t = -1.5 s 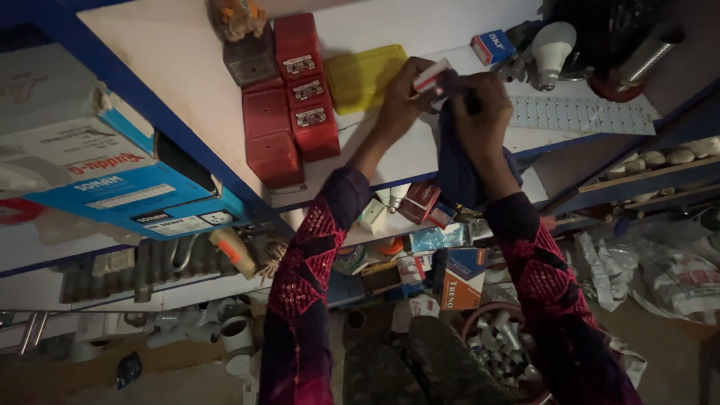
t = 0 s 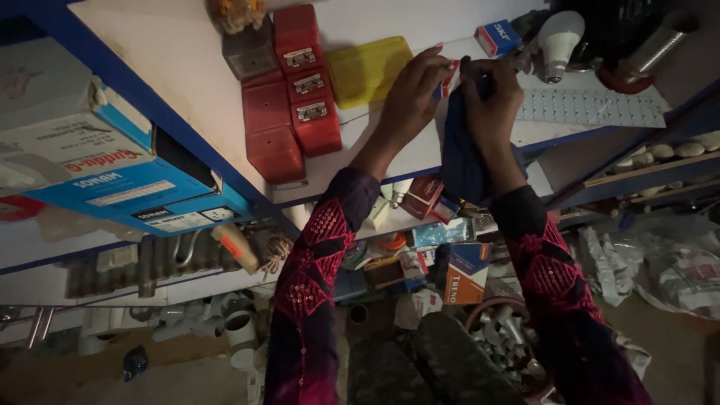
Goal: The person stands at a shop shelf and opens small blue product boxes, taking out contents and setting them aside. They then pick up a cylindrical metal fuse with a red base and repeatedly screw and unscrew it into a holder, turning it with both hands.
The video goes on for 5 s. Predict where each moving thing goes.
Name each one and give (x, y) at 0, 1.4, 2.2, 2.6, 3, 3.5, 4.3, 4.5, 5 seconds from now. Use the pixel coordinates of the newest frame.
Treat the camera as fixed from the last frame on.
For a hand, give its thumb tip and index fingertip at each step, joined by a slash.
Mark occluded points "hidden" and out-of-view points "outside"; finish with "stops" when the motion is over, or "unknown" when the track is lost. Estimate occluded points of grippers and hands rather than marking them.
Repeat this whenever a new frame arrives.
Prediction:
small blue and red SKF box: (450, 78) (440, 79) (444, 74) (445, 76) (439, 72) (444, 76) (438, 72) stops
left hand: (438, 87)/(451, 68) (436, 90)/(447, 47) (419, 90)/(444, 55) (425, 94)/(452, 58) (446, 94)/(436, 34) (443, 99)/(450, 41) (424, 71)/(437, 41) (423, 74)/(437, 40) (421, 81)/(445, 48)
right hand: (469, 79)/(471, 66) (454, 91)/(460, 77) (455, 93)/(457, 80) (466, 75)/(475, 65) (457, 83)/(457, 70) (466, 81)/(465, 63) (456, 87)/(454, 72) (444, 101)/(438, 87) (445, 93)/(444, 79)

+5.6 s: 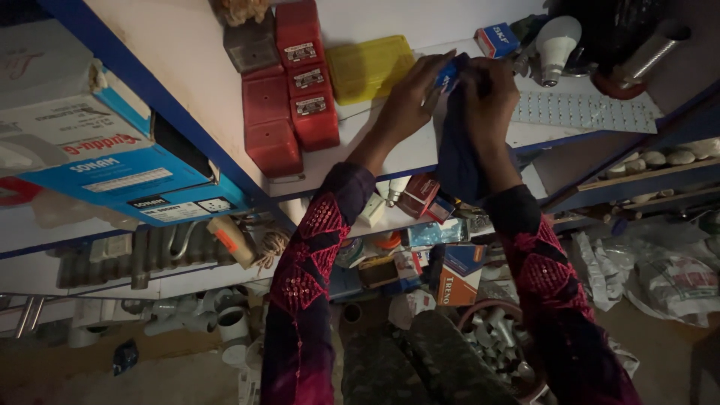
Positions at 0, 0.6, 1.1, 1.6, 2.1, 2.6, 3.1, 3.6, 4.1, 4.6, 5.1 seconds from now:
small blue and red SKF box: (448, 77) (446, 72) (453, 68) (450, 72) (447, 71) (443, 76) (445, 79) (446, 76) (450, 77) (473, 79) (476, 256)
dark blue cloth: (458, 152) (456, 150) (455, 156) (458, 153) (460, 152) (461, 155) (462, 154) (463, 155) (464, 151) (453, 263) (461, 299)
left hand: (440, 89)/(454, 49) (435, 83)/(451, 46) (435, 87)/(452, 47) (436, 82)/(455, 47) (445, 81)/(455, 48) (441, 75)/(451, 52) (452, 95)/(459, 53) (452, 95)/(460, 53) (444, 93)/(457, 51) (448, 95)/(482, 67) (464, 268)/(486, 238)
right hand: (466, 81)/(469, 65) (467, 80)/(465, 65) (452, 91)/(449, 77) (471, 78)/(471, 63) (469, 79)/(470, 68) (464, 81)/(466, 72) (470, 77)/(468, 66) (465, 87)/(462, 71) (479, 70)/(484, 58) (506, 216)/(491, 227) (482, 269)/(476, 276)

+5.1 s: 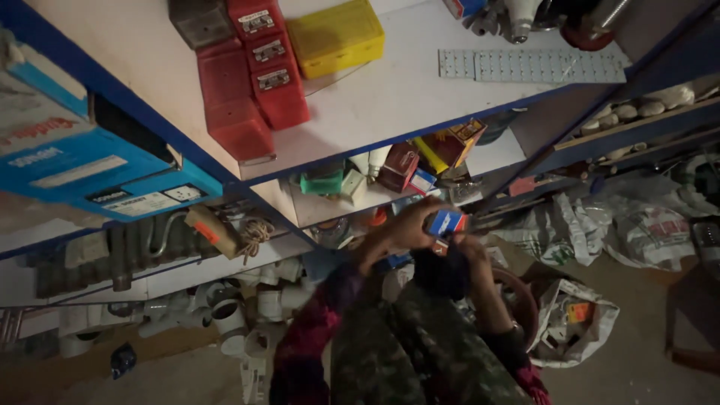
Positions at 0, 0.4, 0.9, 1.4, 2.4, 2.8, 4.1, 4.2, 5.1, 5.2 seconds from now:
small blue and red SKF box: (446, 224) (430, 251) (491, 169) (494, 146) (494, 146) (494, 146) hidden hidden hidden hidden
dark blue cloth: (441, 270) (441, 299) (473, 222) (466, 207) hidden hidden (461, 152) (452, 147) (445, 117) (445, 119)
threaded metal cylinder with red base: (602, 18) (602, 18) (602, 18) (602, 18) hidden hidden (434, 75) (428, 65) (422, 24) (422, 25)
left hand: (438, 239)/(457, 206) (436, 273)/(438, 238) (414, 264)/(409, 238) (402, 265)/(405, 242) (402, 259)/(402, 249) (397, 253)/(395, 242) (437, 110)/(425, 39) (436, 99)/(429, 42) outside/(437, 8) outside/(437, 13)
right hand: (459, 239)/(454, 247) (445, 258)/(442, 259) (478, 193)/(477, 192) (485, 164)/(481, 169) unknown

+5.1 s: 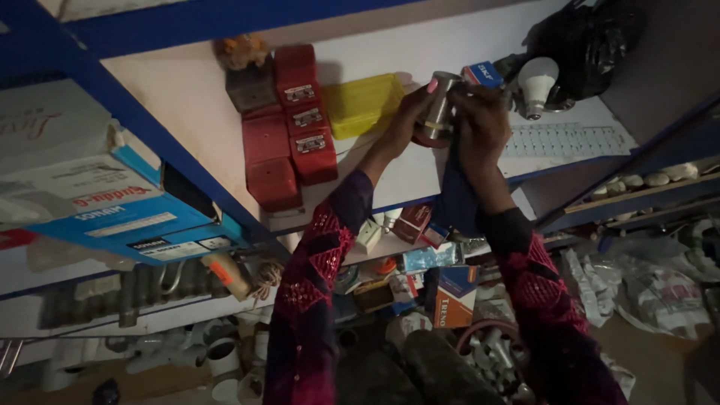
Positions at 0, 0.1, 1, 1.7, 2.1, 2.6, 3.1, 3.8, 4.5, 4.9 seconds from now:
threaded metal cylinder with red base: (438, 108) (437, 109) (437, 112) (436, 123) (441, 124) (437, 126) (441, 134) (431, 130) stops
left hand: (430, 85)/(450, 89) (430, 83)/(450, 94) (434, 92)/(449, 85) (430, 96)/(450, 103) (436, 115)/(444, 95) (434, 100)/(443, 97) (435, 100)/(454, 100) (437, 93)/(456, 87) (443, 103)/(456, 90) (436, 100)/(455, 97)
right hand: (454, 113)/(447, 101) (456, 115)/(448, 105) (459, 112)/(463, 105) (456, 116)/(461, 112) (459, 116)/(466, 107) (447, 124)/(447, 115) (459, 118)/(460, 111) (454, 122)/(454, 111) (462, 115)/(462, 107) (461, 118)/(461, 110)

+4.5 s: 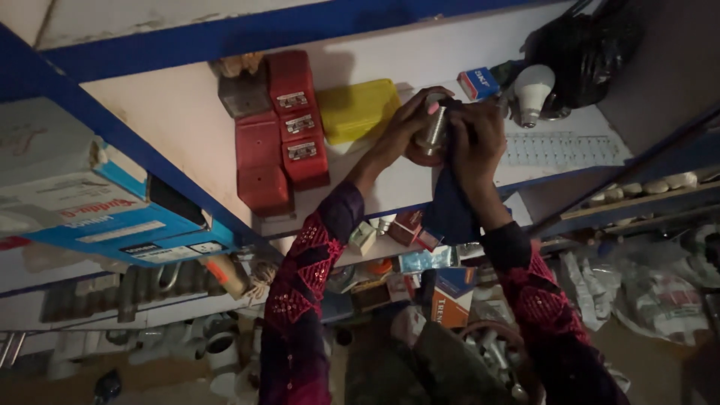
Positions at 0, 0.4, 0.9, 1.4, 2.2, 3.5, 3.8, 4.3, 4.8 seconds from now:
threaded metal cylinder with red base: (433, 129) (430, 131) (434, 128) (430, 128) (455, 115) hidden hidden hidden (448, 115)
left hand: (436, 109)/(450, 96) (430, 105)/(450, 101) (435, 109)/(448, 99) (441, 111)/(444, 95) (452, 130)/(459, 93) (443, 119)/(464, 99) (448, 120)/(463, 96) (446, 121)/(464, 101) (454, 135)/(451, 88)
right hand: (455, 121)/(455, 114) (454, 124)/(454, 116) (448, 139)/(442, 128) (454, 133)/(448, 125) (478, 123)/(481, 115) (460, 130)/(466, 119) (465, 126)/(468, 116) (465, 129)/(472, 130) (503, 126)/(515, 116)

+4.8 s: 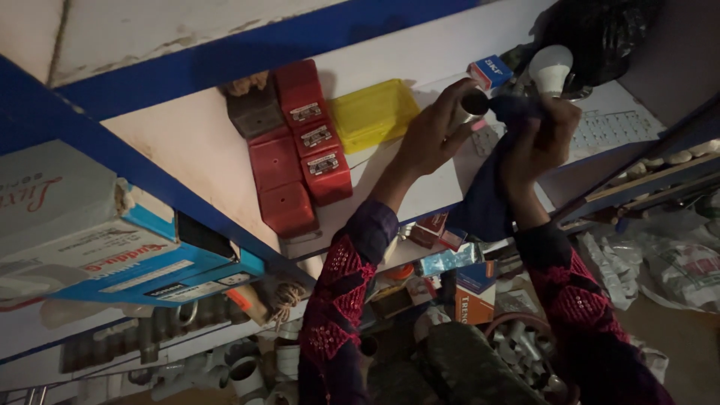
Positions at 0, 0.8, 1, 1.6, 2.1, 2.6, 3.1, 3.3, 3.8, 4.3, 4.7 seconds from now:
dark blue cloth: (487, 194) (489, 196) (485, 193) (483, 202) (484, 203) (487, 202) (481, 204) stops
threaded metal cylinder with red base: (469, 108) (477, 128) (464, 113) (449, 126) (450, 116) (453, 121) (444, 109) (440, 109) (434, 102) stops
left hand: (478, 127)/(471, 79) (483, 150)/(486, 99) (472, 126)/(469, 79) (454, 107)/(456, 92) (448, 99)/(464, 79) (457, 107)/(458, 85) (433, 86)/(448, 67) (430, 84)/(451, 62) (419, 78)/(440, 51) (431, 86)/(430, 61) (434, 91)/(436, 65)
right hand: (529, 113)/(541, 102) (556, 101)/(557, 92) (527, 115)/(525, 105) (477, 130)/(472, 116) (477, 132)/(472, 123) (483, 122)/(479, 107) (475, 127)/(473, 122) (464, 136)/(458, 129) (456, 142)/(459, 127) (457, 134)/(452, 121) (459, 132)/(455, 122)

